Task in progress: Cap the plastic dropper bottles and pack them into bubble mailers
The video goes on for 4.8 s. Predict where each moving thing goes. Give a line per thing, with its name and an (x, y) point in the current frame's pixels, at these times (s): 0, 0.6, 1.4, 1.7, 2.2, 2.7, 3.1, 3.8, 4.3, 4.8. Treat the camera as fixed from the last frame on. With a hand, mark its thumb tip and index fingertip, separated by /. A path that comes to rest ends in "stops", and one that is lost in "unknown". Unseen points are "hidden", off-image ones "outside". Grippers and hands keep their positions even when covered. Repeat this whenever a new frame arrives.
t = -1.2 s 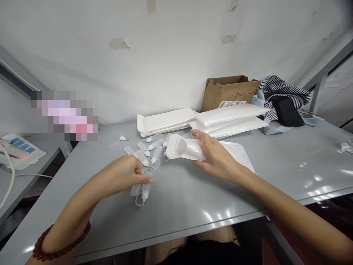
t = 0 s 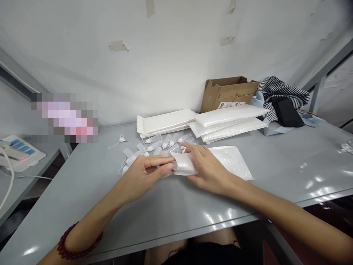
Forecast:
white bubble mailer: (214, 163) (210, 164) (212, 164) (211, 168) (206, 172) (211, 172) (214, 172) (224, 164) (224, 132) (245, 102)
left hand: (173, 165)/(177, 166) (168, 164)/(171, 164) (172, 170)/(174, 169) (172, 173)/(175, 187) (169, 173)/(164, 182) (169, 175)/(162, 182) (174, 177)/(174, 182) (178, 184)/(190, 177) (195, 157)/(195, 177) (221, 107)/(225, 115)
right hand: (190, 172)/(180, 146) (189, 175)/(179, 150) (188, 175)/(178, 151) (185, 180)/(174, 156) (181, 188)/(178, 154) (179, 182)/(174, 182) (179, 183)/(181, 184) (196, 176)/(187, 183) (212, 147)/(207, 137) (231, 112)/(228, 107)

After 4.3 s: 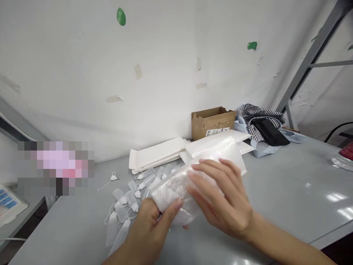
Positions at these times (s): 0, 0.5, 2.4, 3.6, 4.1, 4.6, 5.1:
white bubble mailer: (199, 177) (220, 136) (210, 134) stops
white bubble mailer: (157, 153) (157, 153) (161, 181) (205, 192) (203, 198) stops
clear plastic dropper bottle: (121, 237) (121, 237) (121, 237) (117, 243) (142, 208) hidden hidden
left hand: (182, 199)/(185, 222) (205, 138)/(210, 145) (119, 189)/(117, 191) (127, 234)/(104, 247) (140, 212)/(142, 211) (133, 199)/(134, 200) (129, 216)/(136, 207)
right hand: (195, 187)/(187, 179) (214, 142)/(211, 137) (149, 208)/(151, 209) (190, 203)/(176, 190) (186, 212)/(169, 188) (184, 214)/(169, 189) (182, 216)/(170, 191)

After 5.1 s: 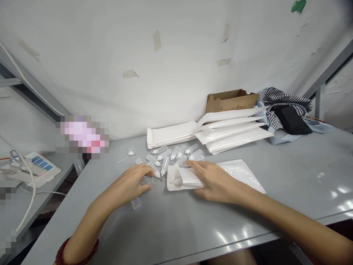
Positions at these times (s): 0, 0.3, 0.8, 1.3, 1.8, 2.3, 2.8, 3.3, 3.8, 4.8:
white bubble mailer: (215, 177) (215, 178) (215, 177) (216, 177) (213, 180) (213, 180) (213, 180) (214, 181) (215, 183) (215, 187)
clear plastic dropper bottle: (136, 202) (136, 202) (136, 202) (136, 202) (136, 202) (136, 202) (151, 196) (173, 180) hidden hidden
clear plastic dropper bottle: (146, 180) (143, 179) (158, 175) (164, 178) (170, 172) hidden hidden hidden hidden hidden
left hand: (149, 184)/(153, 178) (142, 183)/(149, 180) (156, 172)/(156, 167) (160, 177)/(161, 174) (164, 167)/(164, 167) (167, 183)/(165, 189) (155, 191)/(159, 182) (175, 183)/(178, 179) (174, 186)/(178, 195) (173, 184)/(174, 197)
right hand: (197, 188)/(185, 167) (198, 187)/(185, 166) (197, 187)/(185, 166) (197, 187)/(185, 166) (197, 188)/(183, 165) (198, 188)/(184, 164) (197, 185)/(185, 163) (196, 189)/(183, 165) (194, 194)/(180, 167) (183, 210)/(180, 200)

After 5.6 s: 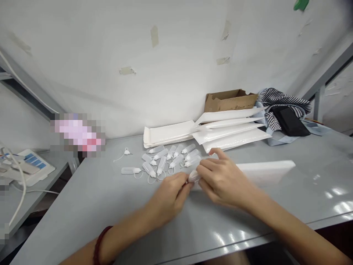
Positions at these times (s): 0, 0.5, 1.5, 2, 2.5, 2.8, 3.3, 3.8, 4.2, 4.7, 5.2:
white bubble mailer: (243, 175) (254, 156) (250, 156) stops
white bubble mailer: (169, 132) (169, 132) (169, 132) (159, 127) (180, 152) (200, 177) (211, 181) (217, 176) (221, 182) (220, 182) (220, 179)
clear plastic dropper bottle: (130, 171) (130, 171) (130, 171) (130, 171) (130, 171) (130, 171) (130, 171) (134, 171) (151, 184) hidden hidden
left hand: (192, 182)/(190, 193) (226, 165)/(220, 163) (146, 145)/(148, 144) (133, 126)/(131, 125) unknown
right hand: (203, 173)/(204, 180) (206, 155)/(196, 156) (192, 164)/(181, 156) (197, 164)/(187, 156) (216, 144)/(210, 133) (186, 188)/(186, 150) (193, 194)/(175, 167) (195, 178)/(182, 157) (190, 189)/(179, 160) (189, 186)/(180, 159) (191, 179)/(186, 151)

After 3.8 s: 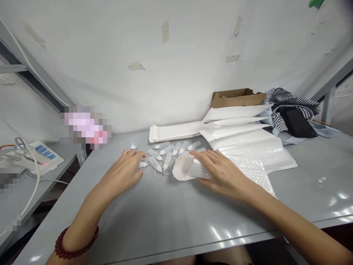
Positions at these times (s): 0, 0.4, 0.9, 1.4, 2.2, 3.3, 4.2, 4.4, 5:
white bubble mailer: (223, 173) (227, 179) (226, 178) (227, 175) (226, 180) (230, 180) (231, 182) stops
clear plastic dropper bottle: (140, 165) (158, 177) hidden hidden hidden hidden hidden hidden hidden
clear plastic dropper bottle: (156, 164) (156, 164) (156, 164) (152, 161) (179, 170) hidden hidden hidden hidden
clear plastic dropper bottle: (167, 161) (167, 161) (167, 161) (167, 161) (167, 161) (172, 171) hidden hidden hidden
clear plastic dropper bottle: (154, 155) (154, 155) (154, 155) (154, 155) (154, 155) (154, 155) hidden hidden (166, 154)
left hand: (143, 166)/(148, 160) (159, 175)/(161, 169) (163, 163)/(166, 159) (155, 169)/(155, 163) (176, 169)/(180, 169) (169, 175)/(168, 175) (166, 161)/(165, 148) (166, 162)/(168, 157) (161, 154)/(160, 152)
right hand: (201, 174)/(189, 153) (196, 184)/(186, 156) (196, 182)/(187, 155) (198, 174)/(194, 147) (194, 183)/(185, 158) (195, 180)/(188, 153) (194, 187)/(184, 159) (201, 197)/(185, 163) (202, 190)/(184, 162)

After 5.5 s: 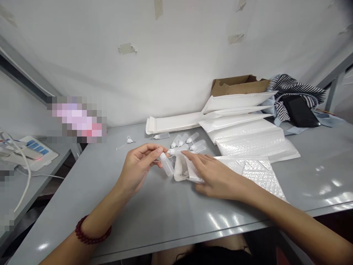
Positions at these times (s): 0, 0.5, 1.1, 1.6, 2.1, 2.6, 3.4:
white bubble mailer: (229, 174) (228, 175) (229, 173) (229, 177) (226, 174) (205, 176) (221, 180)
clear plastic dropper bottle: (166, 163) (162, 153) (169, 161) (182, 165) hidden hidden hidden
left hand: (162, 148)/(163, 150) (156, 145)/(156, 144) (162, 155)/(164, 156) (175, 169)/(179, 171) (182, 175)/(187, 169) (168, 170)/(160, 180) (175, 176)/(167, 186)
right hand: (199, 182)/(182, 152) (198, 181)/(183, 151) (197, 178)/(183, 147) (197, 157)/(198, 163) (197, 154)/(198, 161) (191, 170)/(188, 167) (173, 201)/(173, 177)

